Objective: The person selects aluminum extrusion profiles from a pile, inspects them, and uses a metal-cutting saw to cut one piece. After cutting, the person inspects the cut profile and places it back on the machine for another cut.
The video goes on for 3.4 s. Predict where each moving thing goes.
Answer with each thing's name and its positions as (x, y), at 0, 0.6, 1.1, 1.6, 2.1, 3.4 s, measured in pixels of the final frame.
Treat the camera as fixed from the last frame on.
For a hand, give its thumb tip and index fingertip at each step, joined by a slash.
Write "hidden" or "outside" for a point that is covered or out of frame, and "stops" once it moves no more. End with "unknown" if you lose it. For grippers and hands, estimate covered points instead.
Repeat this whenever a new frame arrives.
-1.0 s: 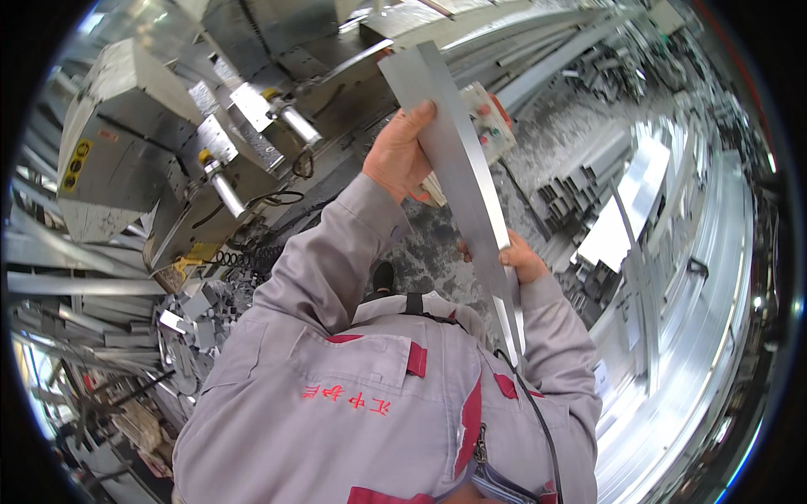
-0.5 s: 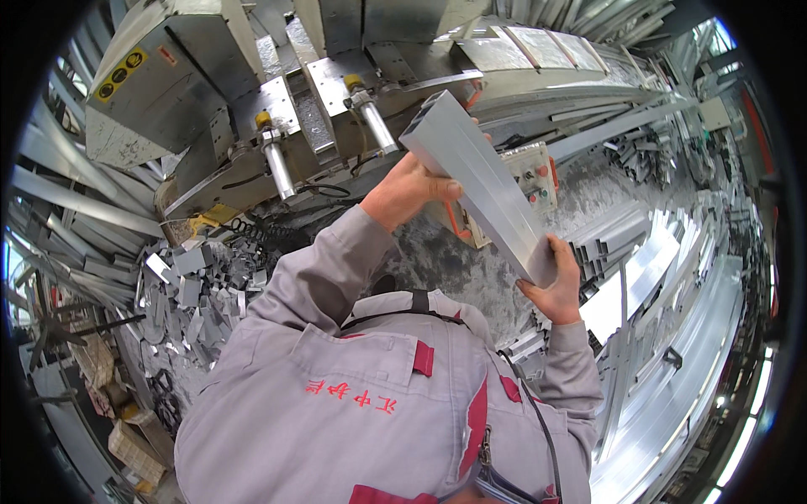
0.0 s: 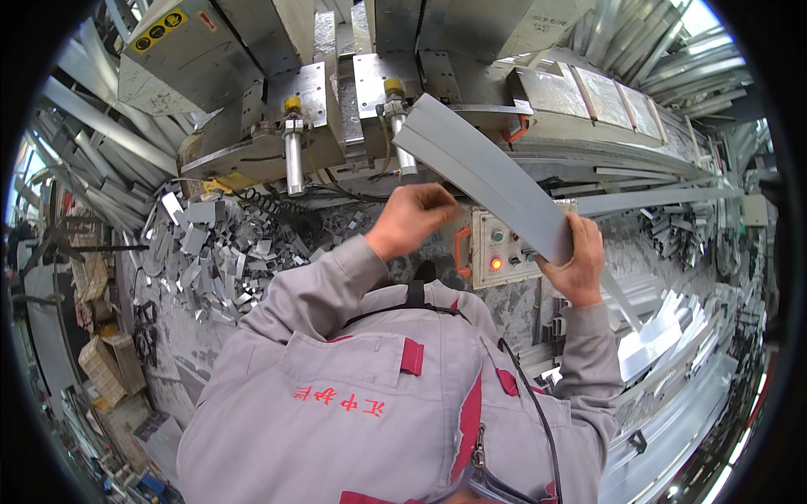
silver aluminum profile: (492, 174) (404, 106) (344, 67) (337, 69) (340, 69) (362, 65)
left hand: (461, 217)/(459, 208) (428, 126)/(433, 79) (351, 82)/(350, 49) (347, 86)/(344, 54) (349, 82)/(343, 53) (336, 72)/(334, 48)
right hand: (544, 255)/(566, 214) (486, 126)/(473, 84) (399, 72)/(384, 48) (390, 73)/(375, 54) (388, 69)/(377, 57) (516, 278)/(524, 268)

